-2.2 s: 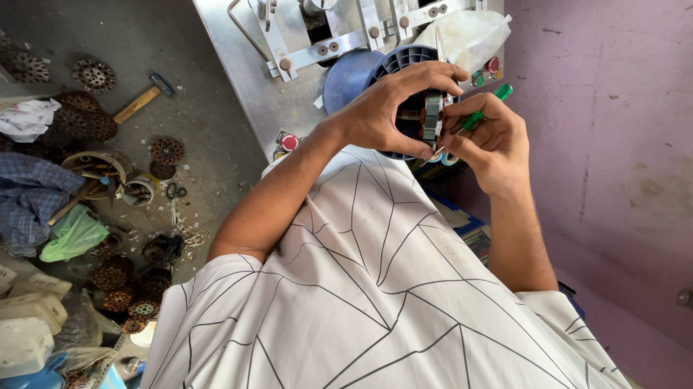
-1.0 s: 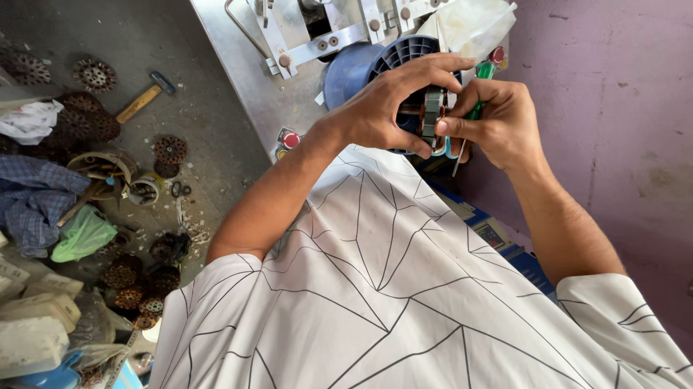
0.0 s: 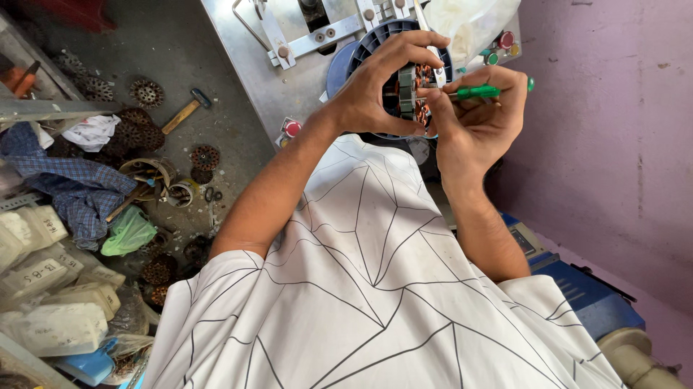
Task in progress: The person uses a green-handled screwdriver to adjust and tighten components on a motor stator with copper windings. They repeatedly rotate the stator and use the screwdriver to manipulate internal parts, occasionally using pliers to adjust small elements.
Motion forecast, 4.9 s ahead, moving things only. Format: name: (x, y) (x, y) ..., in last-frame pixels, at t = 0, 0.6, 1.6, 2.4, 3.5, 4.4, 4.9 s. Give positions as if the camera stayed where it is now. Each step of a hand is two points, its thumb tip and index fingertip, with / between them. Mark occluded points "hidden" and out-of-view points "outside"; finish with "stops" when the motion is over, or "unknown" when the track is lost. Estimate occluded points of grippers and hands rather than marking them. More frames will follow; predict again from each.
motor stator with copper windings: (410, 93) (408, 96) (405, 95) (414, 106) (417, 102) (415, 105) (420, 99)
green-handled screwdriver: (470, 93) (458, 123) (444, 86) (452, 89) (459, 106) (484, 99) (515, 100)
left hand: (425, 131)/(438, 67) (426, 126)/(435, 71) (418, 142)/(436, 49) (428, 147)/(444, 65) (408, 130)/(437, 78) (410, 124)/(432, 83) (412, 114)/(431, 78)
right hand: (435, 91)/(473, 83) (425, 107)/(452, 93) (414, 110)/(429, 98) (421, 109)/(434, 104) (423, 115)/(438, 92) (458, 94)/(536, 56) (481, 95)/(568, 84)

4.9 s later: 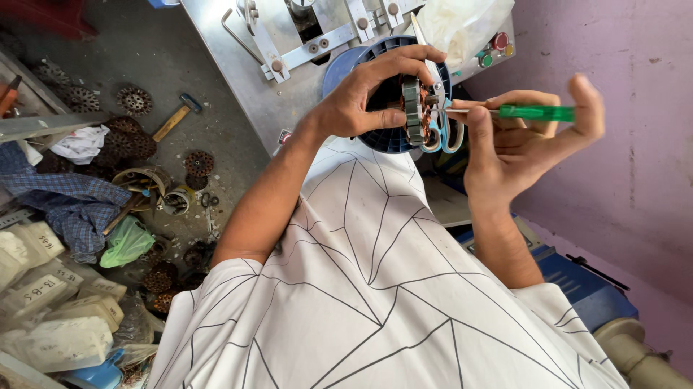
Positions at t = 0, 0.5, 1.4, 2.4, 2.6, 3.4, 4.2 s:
motor stator with copper windings: (415, 110) (418, 111) (437, 113) (422, 113) (421, 111) (405, 114) (407, 114)
green-handled screwdriver: (509, 111) (491, 119) (488, 104) (484, 111) (480, 106) (463, 102) (456, 102)
left hand: (407, 125)/(425, 89) (403, 122)/(425, 85) (407, 120)/(429, 81) (410, 121)/(429, 87) (408, 122)/(429, 89) (411, 146)/(438, 82) (408, 129)/(428, 93)
right hand: (475, 105)/(560, 96) (464, 110)/(560, 107) (462, 99)/(547, 84) (450, 98)/(515, 98) (451, 99)/(517, 95) (425, 114)/(435, 107) (428, 113)/(440, 103)

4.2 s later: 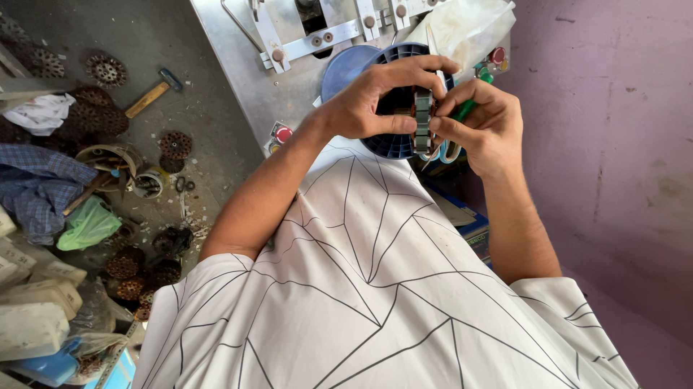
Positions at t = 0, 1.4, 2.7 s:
motor stator with copper windings: (423, 120) outside outside
green-handled screwdriver: (461, 111) (543, 36) (543, 36)
left hand: (414, 134)/(437, 100) (386, 149)/(386, 143) (405, 107)/(399, 78)
right hand: (434, 120)/(447, 111) (482, 83)/(487, 71) (499, 102)/(510, 72)

